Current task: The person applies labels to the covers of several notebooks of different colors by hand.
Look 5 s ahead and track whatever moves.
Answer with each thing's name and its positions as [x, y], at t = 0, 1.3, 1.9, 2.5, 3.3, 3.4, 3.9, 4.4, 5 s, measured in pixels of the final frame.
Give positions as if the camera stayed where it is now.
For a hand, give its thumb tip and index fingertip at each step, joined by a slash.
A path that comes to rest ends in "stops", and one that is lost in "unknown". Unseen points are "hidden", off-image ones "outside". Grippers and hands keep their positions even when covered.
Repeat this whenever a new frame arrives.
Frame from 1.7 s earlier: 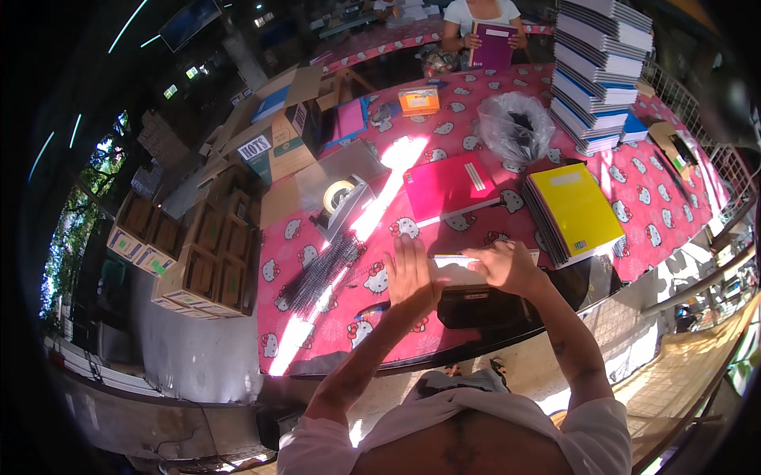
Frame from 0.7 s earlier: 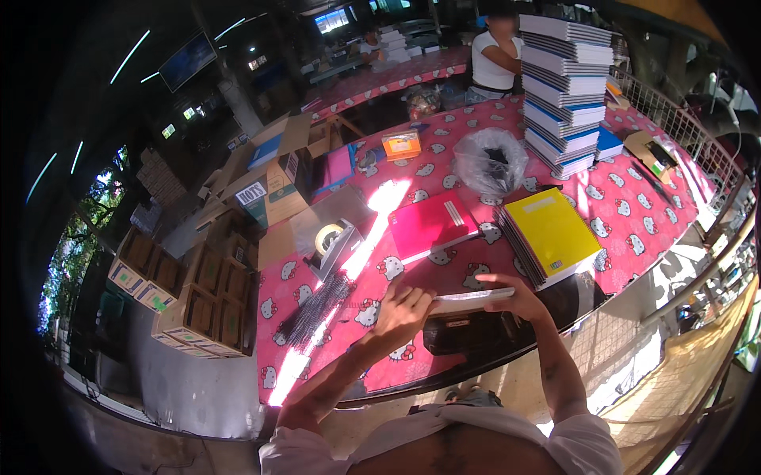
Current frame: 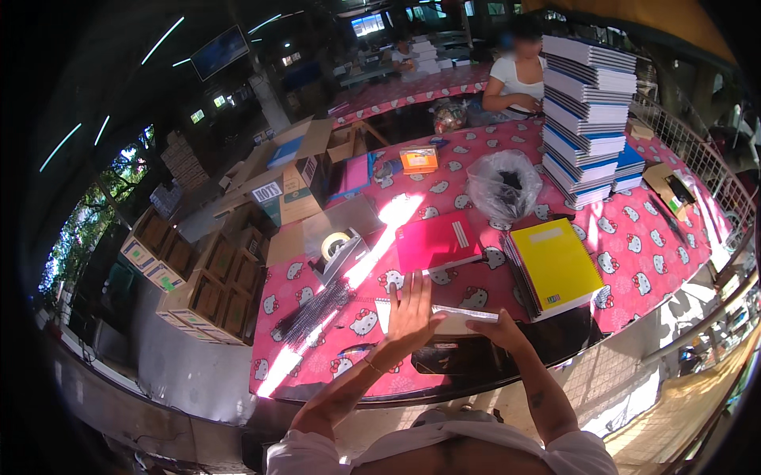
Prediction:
white spiral notebook: [449, 321] [417, 317] [447, 321] [455, 314] [416, 317] [427, 314] [506, 238] [555, 267] [552, 264]
left hand: [444, 324]/[420, 290] [487, 335]/[473, 295] [404, 350]/[385, 333] [352, 347]/[363, 344] [364, 348]/[364, 332] [360, 350]/[357, 334] [468, 245]/[462, 225] [532, 269]/[519, 255] [434, 270]/[433, 259]
right hand: [465, 325]/[464, 318] [470, 327]/[465, 318] [453, 366]/[459, 351] [401, 313]/[397, 296] [413, 312]/[413, 290] [460, 293]/[465, 267] [592, 283]/[595, 271] [598, 279]/[595, 270] [570, 286]/[575, 272]

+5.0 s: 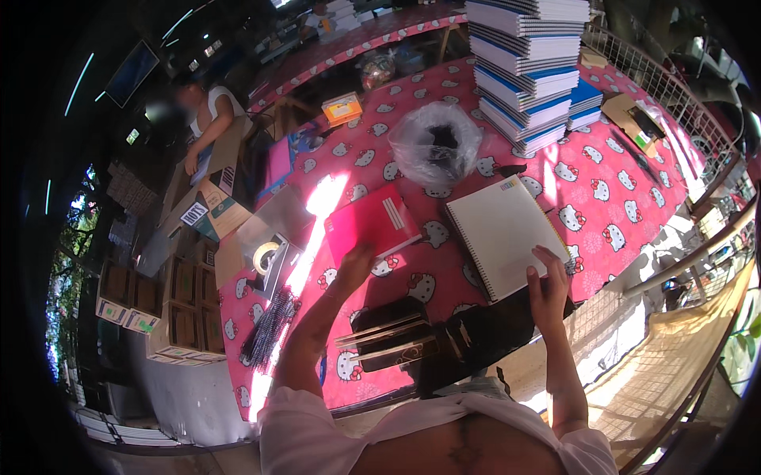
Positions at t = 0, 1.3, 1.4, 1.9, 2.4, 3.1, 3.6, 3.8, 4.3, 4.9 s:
pink notebook: [371, 227] [403, 297] [401, 298] [396, 303] [392, 302] [367, 321] [401, 321] [364, 345] [390, 338] [393, 335]
black spiral coil: hidden hidden hidden hidden hidden hidden hidden [275, 314] [300, 349] [298, 343]
left hand: [378, 257]/[374, 245] [355, 310]/[351, 303] [353, 310]/[350, 304] [349, 314]/[349, 305] [349, 309]/[347, 300] [327, 346]/[295, 326] [292, 326]/[287, 317] [290, 321]/[285, 316] [316, 347]/[313, 337] [320, 342]/[317, 332]
right hand: [530, 268]/[535, 251] [427, 303]/[427, 290] [426, 303]/[425, 290] [425, 305]/[421, 296] [424, 305]/[422, 295] [408, 324]/[413, 300] [434, 334]/[443, 304] [392, 361]/[401, 320] [328, 337]/[328, 328] [328, 334]/[331, 326]

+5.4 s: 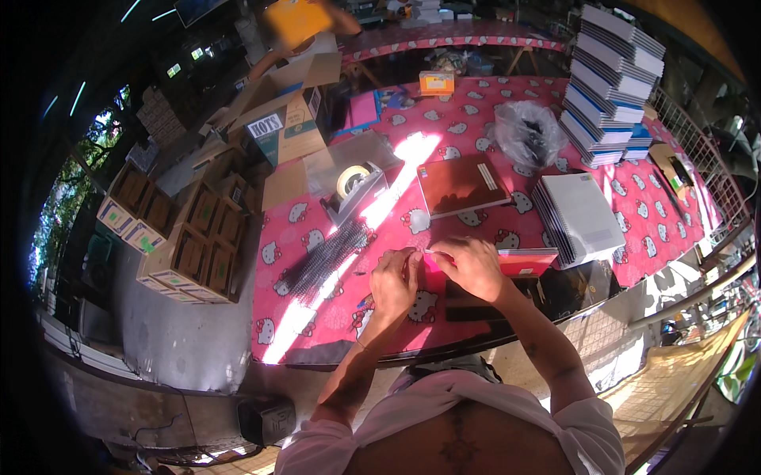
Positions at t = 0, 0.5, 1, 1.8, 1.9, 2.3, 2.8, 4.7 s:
pink notebook: [509, 262] [509, 263] [511, 261] [476, 262] [472, 262] [485, 266] [479, 266] [470, 260]
black spiral coil: [398, 256] [405, 253] [409, 250] [412, 244] [410, 242] [432, 254] [435, 250] [471, 244]
left hand: [418, 258]/[413, 252] [431, 258]/[428, 245] [435, 259]/[433, 245] [449, 257]/[422, 222] [458, 283]/[436, 247] [473, 277]/[454, 240] [473, 282]/[455, 245] [503, 295]/[500, 252]
right hand: [437, 256]/[437, 250] [442, 259]/[440, 248] [454, 258]/[450, 247] [475, 257]/[468, 248] [479, 257]/[472, 248] [489, 255]/[486, 238] [485, 259]/[485, 245] [509, 273]/[505, 259]

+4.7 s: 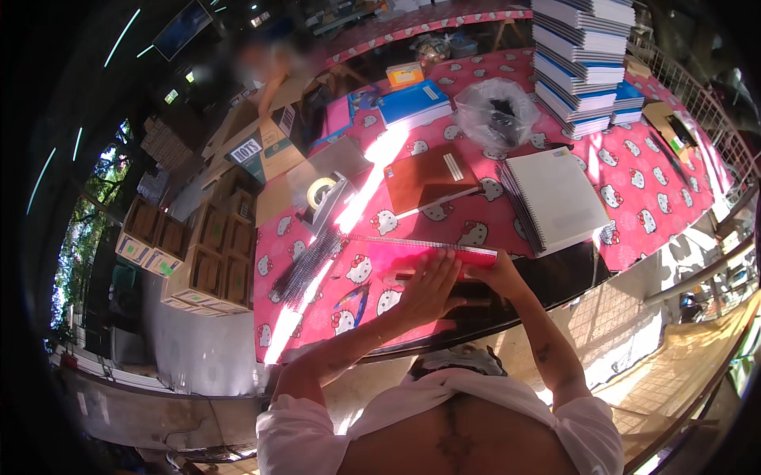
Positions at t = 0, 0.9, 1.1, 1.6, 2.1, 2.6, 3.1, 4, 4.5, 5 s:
pink notebook: [422, 260] [444, 269] [447, 265] [443, 267] [441, 282] [411, 272] [554, 182] [558, 197] stops
blue-handled pliers: [354, 300] [354, 300] [354, 300] [350, 290] [373, 278] [369, 268] hidden hidden [358, 298] [358, 298]
black spiral coil: [422, 243] [433, 250] [448, 251] [440, 249] [432, 269] [406, 264] [517, 196] [523, 207] [529, 201] [529, 201]
left hand: [463, 292]/[453, 249] [462, 299]/[443, 260] [391, 291]/[370, 269] [358, 306]/[355, 291] [362, 270]/[381, 272] [362, 280]/[367, 266] [392, 233]/[391, 218] [539, 153]/[519, 155] [475, 168]/[470, 156] [440, 199]/[441, 194]
right hand: [463, 271]/[460, 256] [467, 273]/[471, 261] [481, 289]/[492, 283] [410, 297]/[399, 277] [394, 254]/[400, 248] [417, 263]/[417, 250] [591, 169]/[592, 168] [584, 225]/[577, 233] [579, 264]/[575, 266] [483, 261]/[483, 261]

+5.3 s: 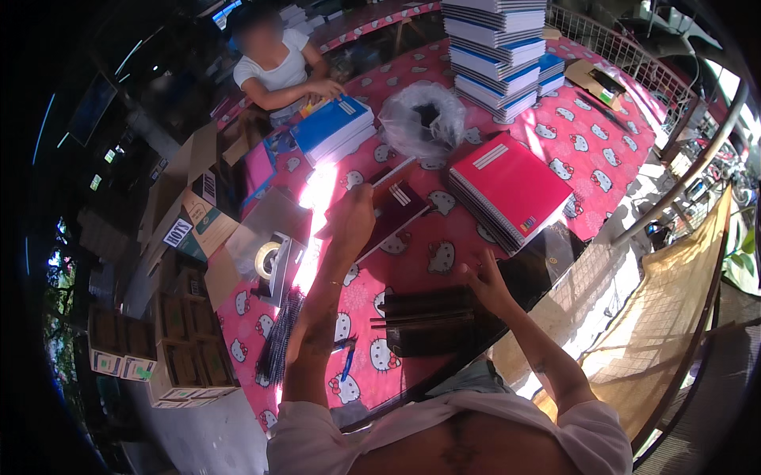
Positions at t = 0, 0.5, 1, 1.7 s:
brown notebook: [369, 194] [456, 288] [458, 295] [432, 295]
left hand: [368, 200]/[368, 194] [434, 288]/[436, 283] [431, 306]/[433, 300] [329, 324]/[320, 313]
right hand: [458, 266]/[467, 247] [474, 303]/[475, 288] [462, 311]/[465, 293] [464, 303]/[472, 279]

